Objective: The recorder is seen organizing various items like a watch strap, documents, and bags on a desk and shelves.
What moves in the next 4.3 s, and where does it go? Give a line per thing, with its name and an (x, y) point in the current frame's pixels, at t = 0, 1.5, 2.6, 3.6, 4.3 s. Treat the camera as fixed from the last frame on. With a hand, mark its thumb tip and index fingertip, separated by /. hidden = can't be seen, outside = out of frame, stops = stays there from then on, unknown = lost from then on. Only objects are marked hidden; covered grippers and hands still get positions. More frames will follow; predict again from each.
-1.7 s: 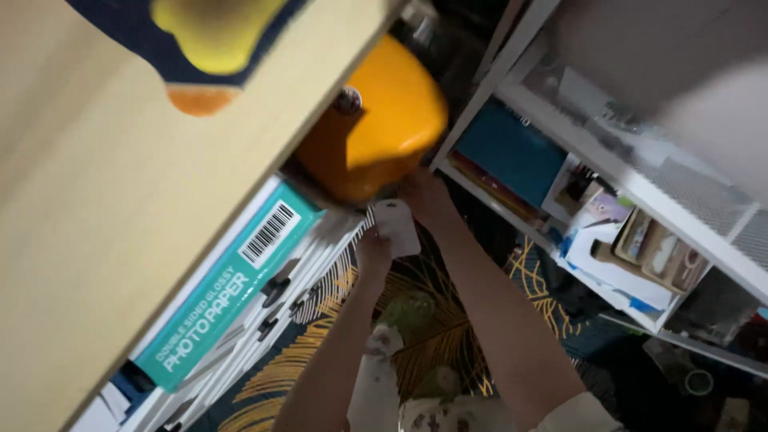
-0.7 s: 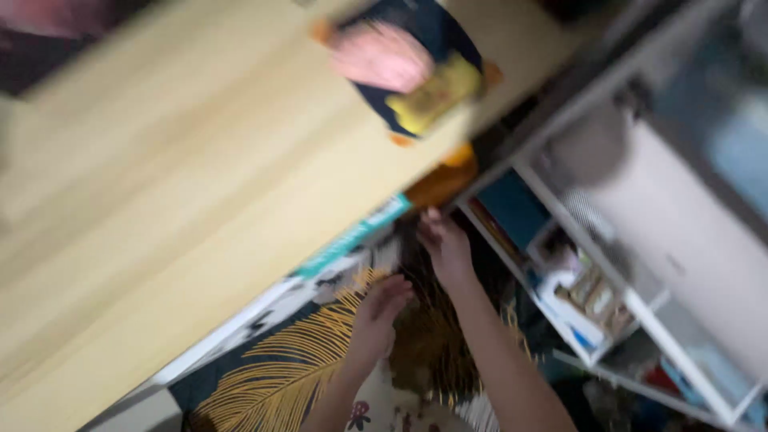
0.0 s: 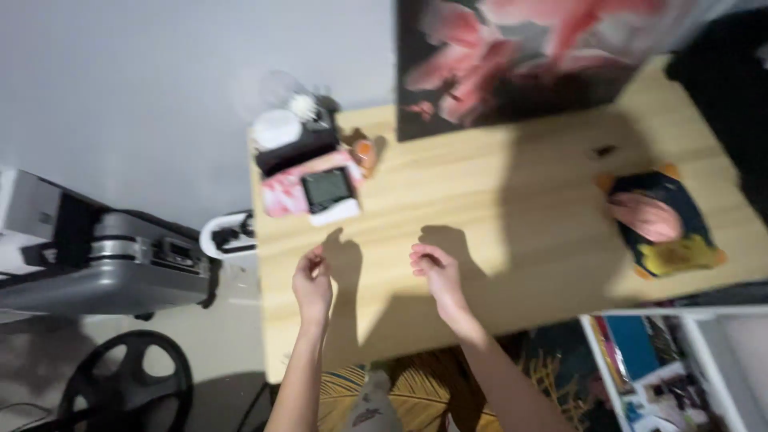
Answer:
orange lidded trash bin: (623, 301) (623, 301) (623, 301) (623, 301) (598, 274)
black and white digital clock: (330, 194) (442, 203) (465, 181) stops
left hand: (324, 259)/(322, 247) (355, 193)/(357, 185) (405, 176)/(401, 177) (568, 359)/(565, 354) (563, 310)/(563, 306)
right hand: (420, 259)/(413, 249) (426, 224)/(461, 185) (473, 225)/(516, 196) (610, 384)/(606, 373) (601, 304)/(599, 299)

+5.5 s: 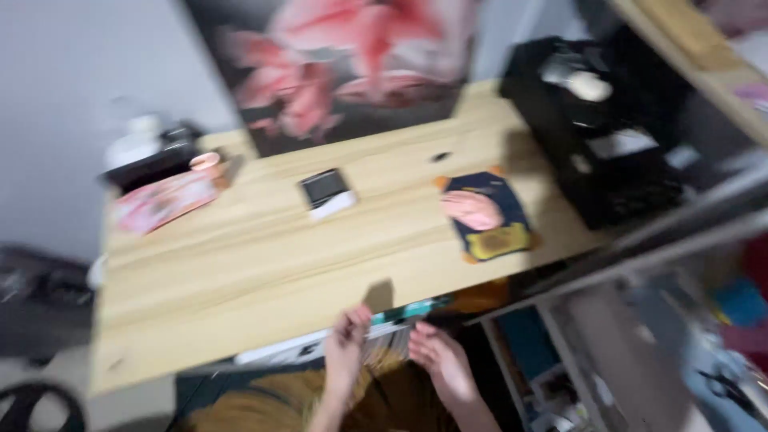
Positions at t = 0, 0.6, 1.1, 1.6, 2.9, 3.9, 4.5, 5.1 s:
stack of pink printed envelopes: (166, 199) (167, 194) (181, 197) (182, 196) (171, 191) (185, 223) (279, 210) (591, 217)
left hand: (364, 324)/(369, 318) (161, 215)/(128, 197) (171, 222)/(140, 202) (176, 226)/(144, 206) (160, 222)/(149, 218) (160, 236)/(155, 228) (243, 211)/(242, 200) (568, 159)/(563, 137)
right hand: (431, 338)/(421, 330) (211, 219)/(208, 203) (217, 227)/(206, 208) (219, 226)/(208, 207) (230, 216)/(231, 185) (222, 228)/(223, 214) (311, 228)/(320, 215) (606, 262)/(606, 248)

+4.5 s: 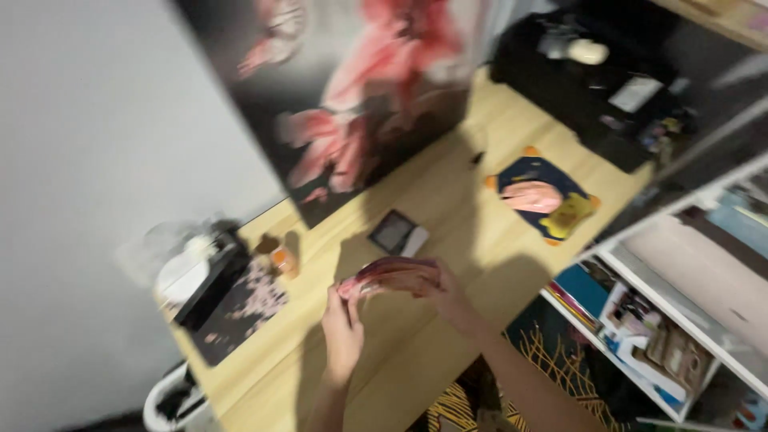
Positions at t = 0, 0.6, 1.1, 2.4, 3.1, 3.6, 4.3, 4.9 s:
stack of pink printed envelopes: (389, 277) (689, 169) (700, 171) (729, 4) (707, 25) (722, 19) (764, 26) hidden
pink cartoon character sticker: hidden outside outside outside (699, 116) (742, 145) outside (646, 337)
left hand: (353, 294)/(344, 283) (660, 123)/(642, 104) (722, 34)/(698, 8) (689, 13)/(685, 22) (699, 28)/(691, 33) (717, 16)/(706, 41) outside (636, 340)/(625, 330)
right hand: (418, 280)/(416, 262) (726, 202)/(714, 189) (733, 197)/(722, 191) outside (716, 141)/(723, 124) (752, 168)/outside outside (687, 375)/(686, 359)

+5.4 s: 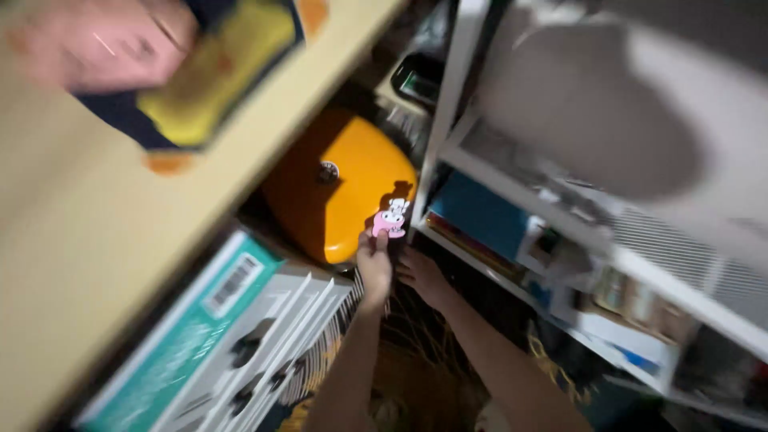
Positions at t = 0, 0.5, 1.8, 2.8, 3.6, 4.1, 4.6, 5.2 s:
orange lidded trash bin: (340, 184) (320, 216) (294, 167) (294, 167) (294, 167) (294, 167) (294, 167) hidden
pink cartoon character sticker: (390, 220) (362, 204) hidden (412, 202) hidden hidden hidden hidden
clear plastic bag: hidden (409, 174) (392, 152) (398, 180) (401, 169) (391, 140) (391, 140) hidden
left hand: (382, 233)/(382, 234) (354, 218)/(350, 212) (388, 195)/(390, 187) (401, 213)/(397, 203) (359, 199)/(376, 196) (382, 171)/(395, 171) (386, 197)/(393, 184) (9, 338)/(140, 244)
right hand: (409, 262)/(404, 260) (354, 230)/(343, 227) (387, 236)/(388, 239) (378, 224)/(409, 205) (380, 222)/(411, 207) (394, 220)/(386, 212) (390, 199)/(381, 203) (193, 353)/(204, 305)

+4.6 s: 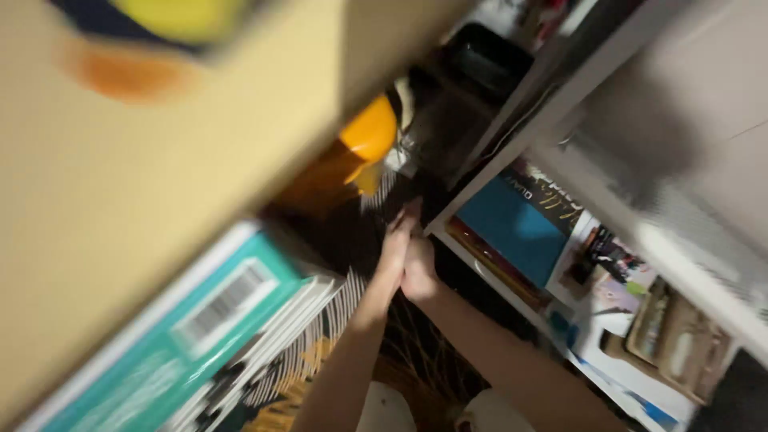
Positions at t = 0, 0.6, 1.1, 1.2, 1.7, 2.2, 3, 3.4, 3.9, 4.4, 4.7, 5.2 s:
left hand: (411, 217)/(418, 204) outside/(240, 330) unknown
right hand: (416, 220)/(403, 220) outside/(270, 371) unknown

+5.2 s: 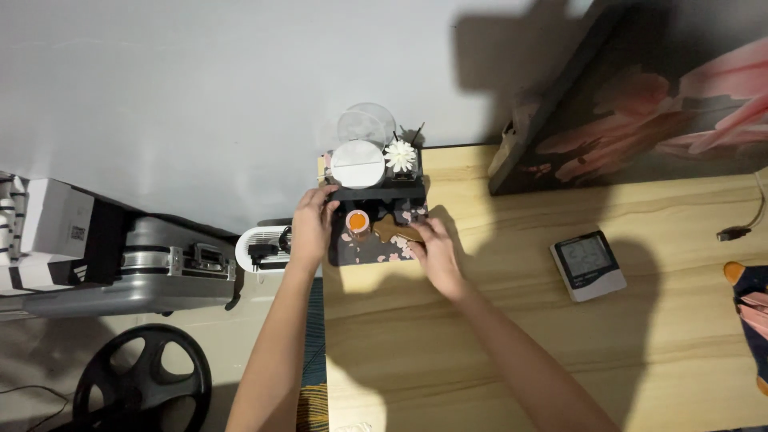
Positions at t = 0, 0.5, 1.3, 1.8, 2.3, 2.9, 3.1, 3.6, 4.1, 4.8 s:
small orange bottle: (356, 222) (356, 222) (415, 313) outside outside outside outside outside outside hidden
left hand: (335, 202)/(334, 186) (333, 224)/(333, 208) (440, 334)/(422, 312) outside outside outside outside outside outside outside
right hand: (410, 241)/(414, 222) (427, 210)/(438, 204) (424, 339)/(432, 306) outside outside outside outside outside outside outside

